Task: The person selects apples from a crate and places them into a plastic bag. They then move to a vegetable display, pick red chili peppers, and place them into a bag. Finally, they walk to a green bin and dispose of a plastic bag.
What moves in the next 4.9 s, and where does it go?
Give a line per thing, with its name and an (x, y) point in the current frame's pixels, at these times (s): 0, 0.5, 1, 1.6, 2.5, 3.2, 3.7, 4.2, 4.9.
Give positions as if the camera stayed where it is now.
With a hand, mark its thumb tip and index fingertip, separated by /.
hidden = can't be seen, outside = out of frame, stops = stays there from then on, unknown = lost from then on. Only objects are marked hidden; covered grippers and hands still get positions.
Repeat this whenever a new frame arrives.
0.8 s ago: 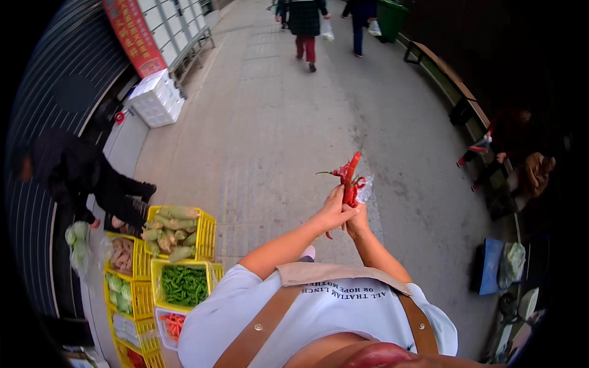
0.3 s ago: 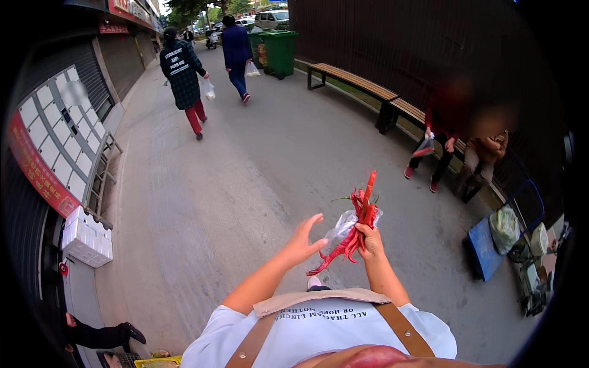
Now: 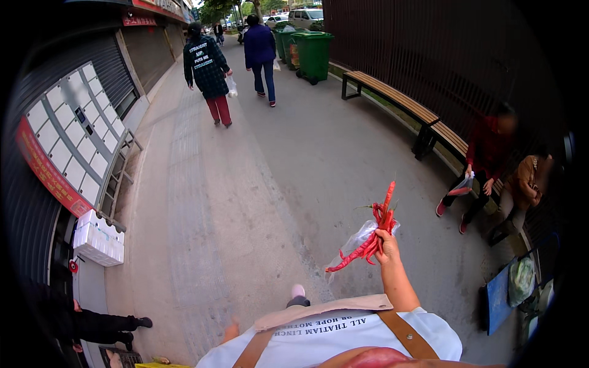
bunch of red chili peppers: (378, 233) (383, 140) (342, 82) (330, 60) (327, 47) (335, 43) (339, 43) (340, 33) (308, 28)
clear plastic bag: (362, 236) (376, 152) (344, 96) (330, 68) (327, 52) (336, 46) (337, 43) (339, 35) (310, 29)
green wheelie bin lid: (313, 35) (313, 35) (313, 35) (313, 35) (313, 35) (313, 35) (310, 36) (311, 27) (303, 22)
left hand: (243, 317)/(242, 317) (272, 203)/(269, 203) (279, 154)/(276, 158) (280, 101)/(278, 103) (286, 88)/(285, 89) (314, 40)/(314, 40) (322, 37)/(321, 37) (316, 23)/(315, 23) (306, 13)/(306, 13)
right hand: (376, 230)/(378, 227) (388, 148)/(390, 147) (349, 91)/(350, 91) (334, 65)/(335, 65) (330, 50)/(331, 50) (338, 45)/(339, 45) (339, 41)/(340, 42) (341, 33)/(342, 33) (310, 29)/(311, 30)

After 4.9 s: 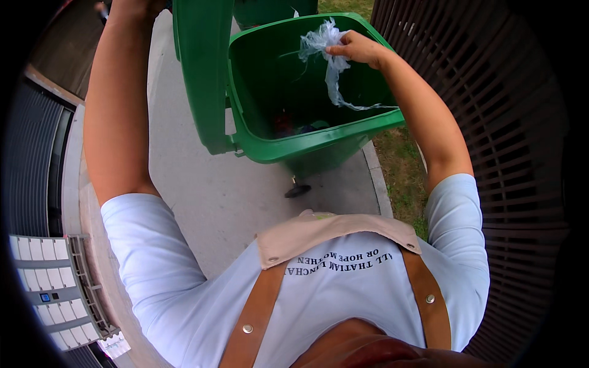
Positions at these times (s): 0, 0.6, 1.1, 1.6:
clear plastic bag: (325, 46) (333, 40) (364, 84) (388, 73)
green wheelie bin lid: (204, 60) (219, 64) (261, 52) (331, 56)
right hand: (326, 50)/(334, 52) (336, 50)/(326, 55) (354, 68)/(351, 66) (415, 70)/(408, 56)

